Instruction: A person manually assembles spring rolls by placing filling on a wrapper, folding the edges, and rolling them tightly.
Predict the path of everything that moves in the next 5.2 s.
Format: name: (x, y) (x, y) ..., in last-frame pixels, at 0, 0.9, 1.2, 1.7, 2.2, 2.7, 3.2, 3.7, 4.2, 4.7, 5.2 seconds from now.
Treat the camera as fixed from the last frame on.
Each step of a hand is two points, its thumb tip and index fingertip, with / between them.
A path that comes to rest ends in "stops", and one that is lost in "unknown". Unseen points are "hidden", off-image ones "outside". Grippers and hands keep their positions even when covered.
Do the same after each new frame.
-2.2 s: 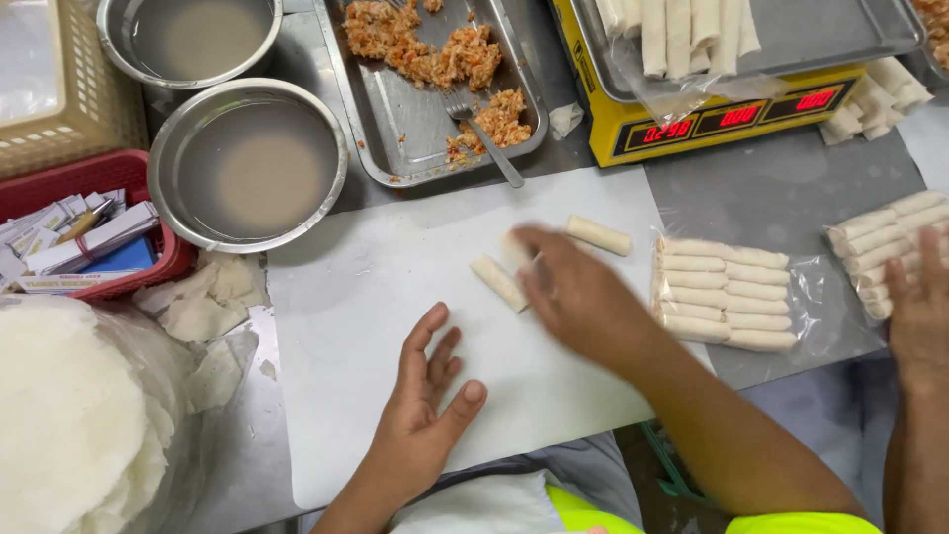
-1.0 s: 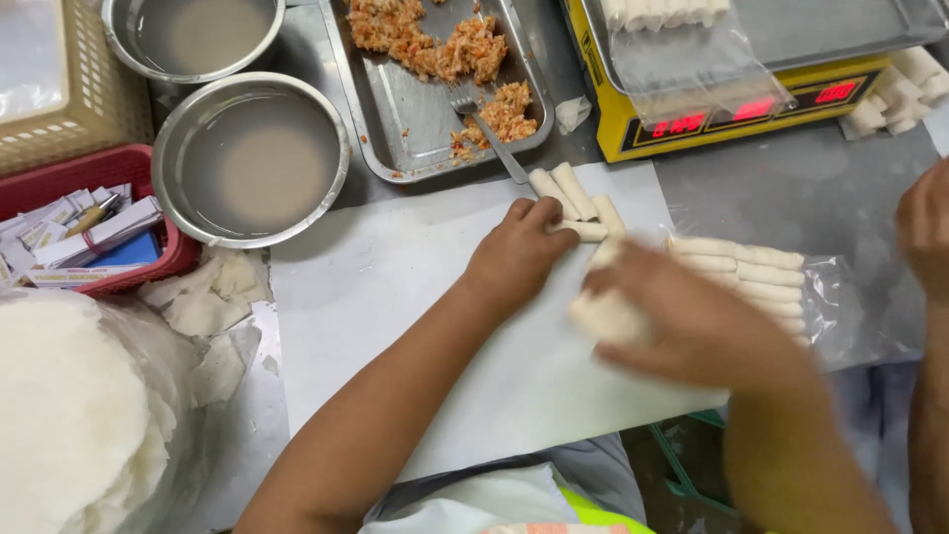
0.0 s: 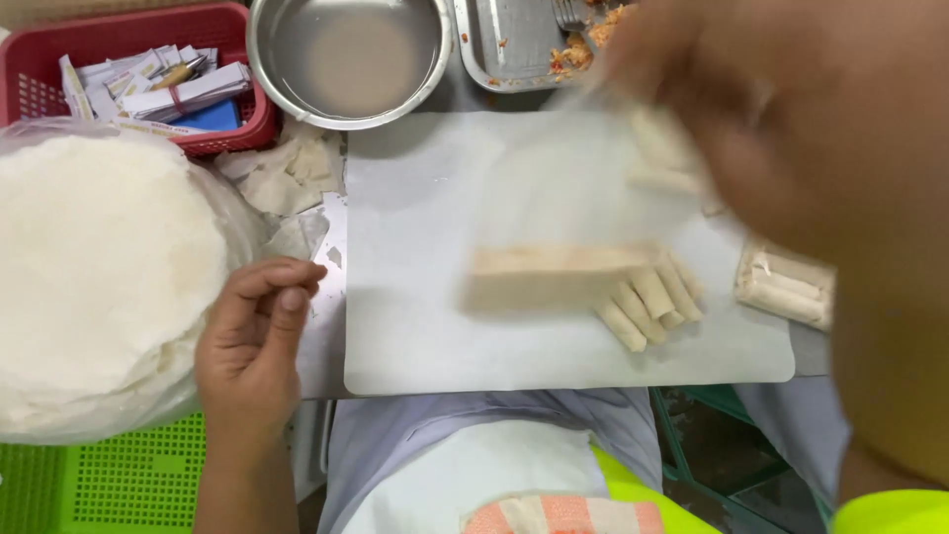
clear plastic bag of spring rolls: (564, 237) (351, 275) stops
bunch of six spring rolls: (649, 301) (638, 297) (623, 303) (616, 307) (611, 311) (604, 310) (614, 308) (601, 318) (599, 313) (598, 324) (572, 321)
left hand: (293, 292)/(301, 279) (582, 332)/(590, 284) (555, 327)/(559, 305) (529, 305)/(532, 304) (587, 381)/(564, 304) (587, 360)/(581, 298) (584, 337)/(572, 280) (584, 307)/(593, 279) (602, 292)/(600, 270) (596, 283)/(602, 266) (587, 246)/(605, 247)
right hand: (676, 62)/(657, 78) (625, 348)/(618, 316) (596, 358)/(593, 329) (579, 358)/(567, 332) (603, 335)/(607, 313) (596, 345)/(590, 319) (641, 333)/(647, 311) (640, 325)/(642, 309) (625, 328)/(615, 310) (666, 282)/(675, 268) (650, 333)/(658, 315)

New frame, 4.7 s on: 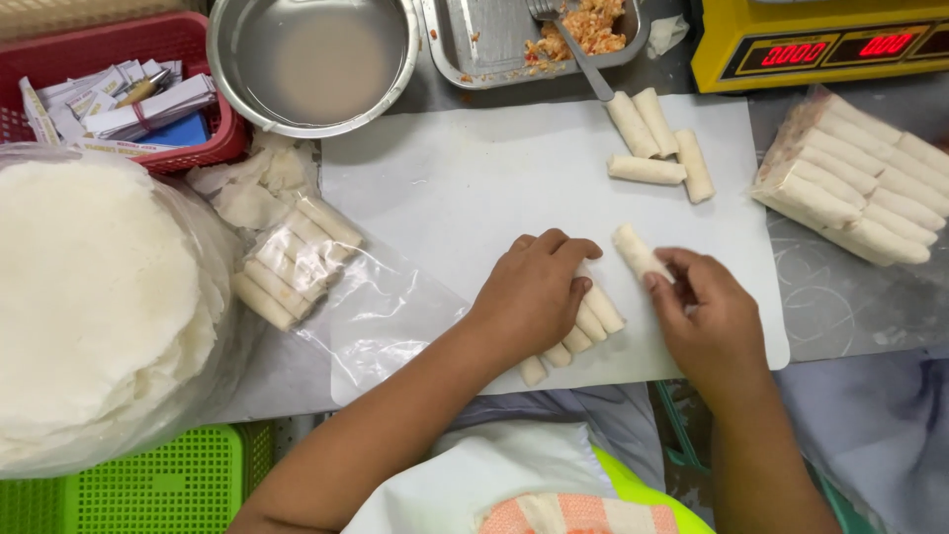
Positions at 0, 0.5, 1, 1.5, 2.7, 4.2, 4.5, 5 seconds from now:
bunch of six spring rolls: (586, 319) (559, 317) (560, 313) (564, 313) (565, 317) (549, 312) (551, 304) (552, 303)
left hand: (579, 279)/(585, 261) (568, 241)/(588, 241) (577, 233)/(597, 238) (582, 258)/(587, 246) (566, 267)/(583, 241) (532, 352)/(521, 317) (512, 325)/(513, 299) (549, 288)/(546, 232)
right hand: (651, 274)/(660, 258) (636, 328)/(643, 308) (609, 324)/(610, 304) (623, 277)/(631, 252) (606, 289)/(610, 269) (523, 393)/(539, 278) (530, 394)/(539, 271) (525, 370)/(538, 269)

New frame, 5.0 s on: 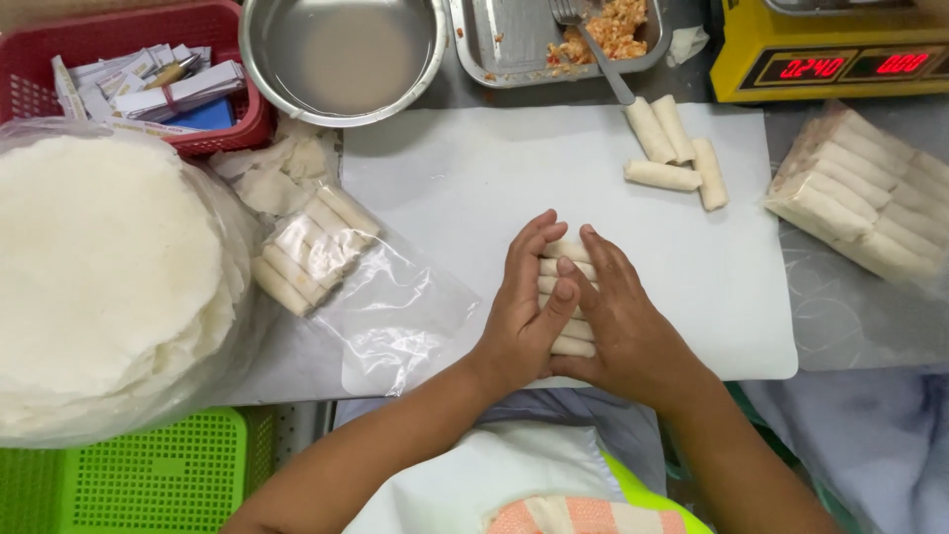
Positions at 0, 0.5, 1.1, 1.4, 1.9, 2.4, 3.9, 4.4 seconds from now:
clear plastic bag of spring rolls: (347, 274) (358, 280) (407, 221) (404, 225) (403, 223) (400, 226) (399, 229) (435, 260)
bunch of six spring rolls: (568, 300) (586, 294) (586, 296) (562, 319) (505, 340) (493, 296) (465, 274) (455, 305)
left hand: (567, 283)/(564, 230) (376, 272)/(383, 242) (463, 305)/(472, 283) (470, 306)/(483, 298) (441, 320)/(462, 306) (445, 338)/(445, 321) (495, 297)/(484, 279) (433, 380)/(418, 343)
right hand: (535, 366)/(556, 265) (570, 349)/(595, 262) (561, 344)/(597, 261) (541, 391)/(564, 284) (501, 395)/(505, 319) (469, 378)/(463, 330) (514, 305)/(515, 309) (493, 362)/(513, 325)

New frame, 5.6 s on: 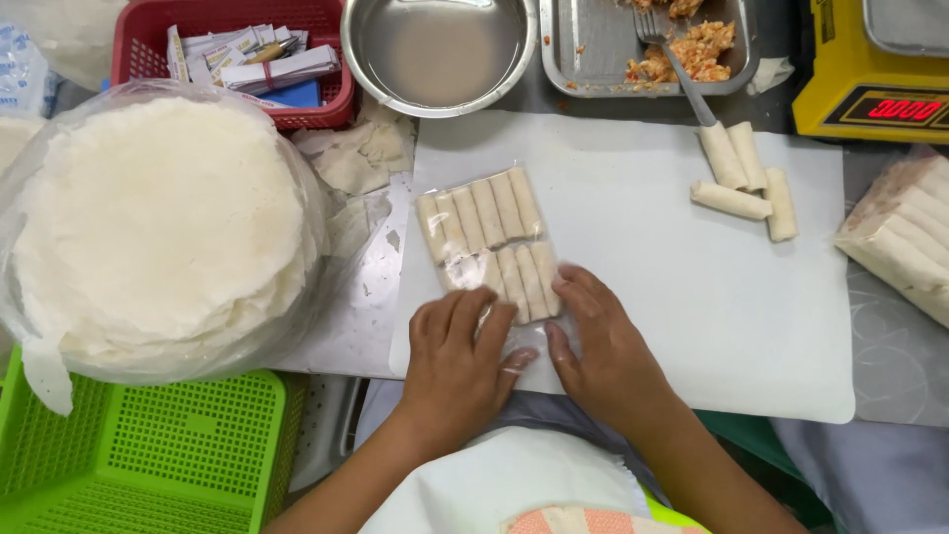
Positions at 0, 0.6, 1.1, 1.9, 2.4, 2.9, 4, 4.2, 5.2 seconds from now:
clear plastic bag of spring rolls: (489, 255) (503, 251) (513, 270) (510, 280) (517, 286) (524, 286) (515, 275) (501, 285) (194, 494)
left hand: (533, 348)/(508, 310) (536, 327)/(548, 313) (525, 379)/(536, 377) (545, 394)/(556, 379) (497, 274)/(478, 260) (514, 260)/(499, 258) (562, 378)/(565, 386) (543, 386)/(544, 397) outside
right hand: (549, 328)/(556, 286) (590, 337)/(591, 300) (535, 331)/(563, 288) (563, 334)/(598, 268) (580, 311)/(613, 245) (599, 298)/(617, 255) (609, 296)/(607, 286) (596, 372)/(586, 307) (370, 385)/(338, 387)

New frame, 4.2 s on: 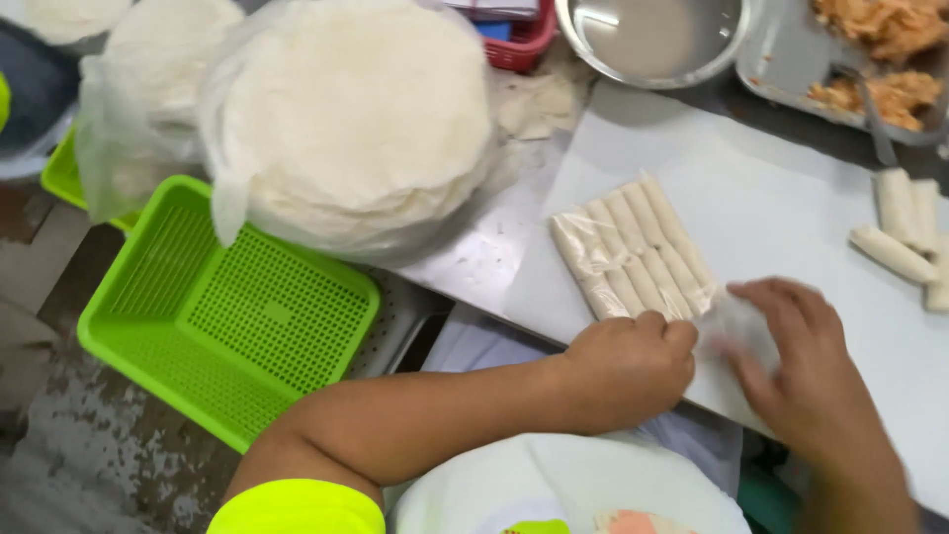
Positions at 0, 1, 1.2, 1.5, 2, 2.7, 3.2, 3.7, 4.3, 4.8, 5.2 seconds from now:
clear plastic bag of spring rolls: (635, 260) (320, 338) (284, 305) (328, 311) (352, 309) (378, 314) stops
green plastic basket: (230, 311) (230, 311) (230, 311) (230, 311) (230, 311) (260, 285) (430, 234) stops
left hand: (657, 365)/(656, 375) (270, 355)/(277, 354) (256, 325)/(256, 330) (303, 311)/(307, 314) (355, 316)/(336, 302) (373, 377)/(358, 352) (359, 360)/(339, 329) outside outside (463, 182)/(447, 98) (445, 136)/(440, 152)
right hand: (720, 370)/(732, 303) (525, 293)/(494, 285) (516, 305)/(507, 298) (546, 305)/(528, 294) (555, 312)/(533, 303) (557, 312)/(536, 304) (550, 324)/(543, 310) (601, 348)/(590, 323) (618, 333)/(608, 315) (601, 346)/(587, 330) (603, 343)/(589, 330)

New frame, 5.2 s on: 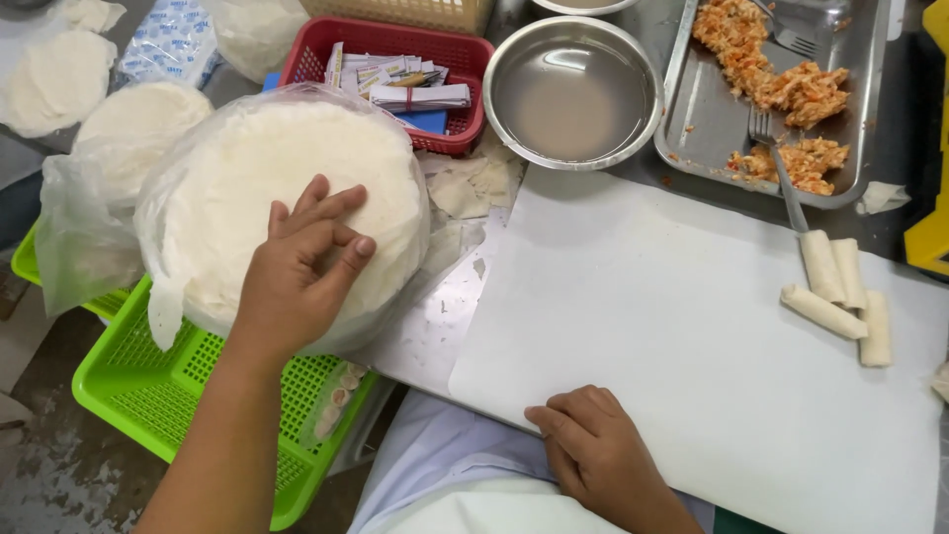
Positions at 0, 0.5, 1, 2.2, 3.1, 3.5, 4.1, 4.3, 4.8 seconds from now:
round spring roll wrapper: (289, 208) (373, 253) (535, 347) (615, 326) (617, 307) stops
round spring roll wrapper: hidden hidden hidden (280, 149) (276, 170) stops
metal fork: (780, 168) (780, 168) (780, 168) (780, 168) (837, 170) (811, 164) (791, 222) (687, 358) (684, 395)
portion of orange filling: hidden hidden hidden hidden (763, 161) (740, 164) (697, 210) (604, 345) (591, 371)
left hand: (369, 246)/(369, 258) (263, 217)/(288, 226) (483, 256)/(478, 267) (337, 162)/(290, 121) (631, 459)/(650, 380) (634, 458)/(652, 384) (629, 452)/(646, 385) (575, 420)/(590, 403) (557, 385)/(573, 383)
right hand: (550, 425)/(533, 415) (588, 393)/(575, 335) (604, 321)/(567, 288) (682, 426)/(665, 399) (898, 186)/(869, 181) (881, 184)/(821, 161) (844, 247)/(810, 233) (758, 393)/(714, 357) (765, 436)/(717, 395)

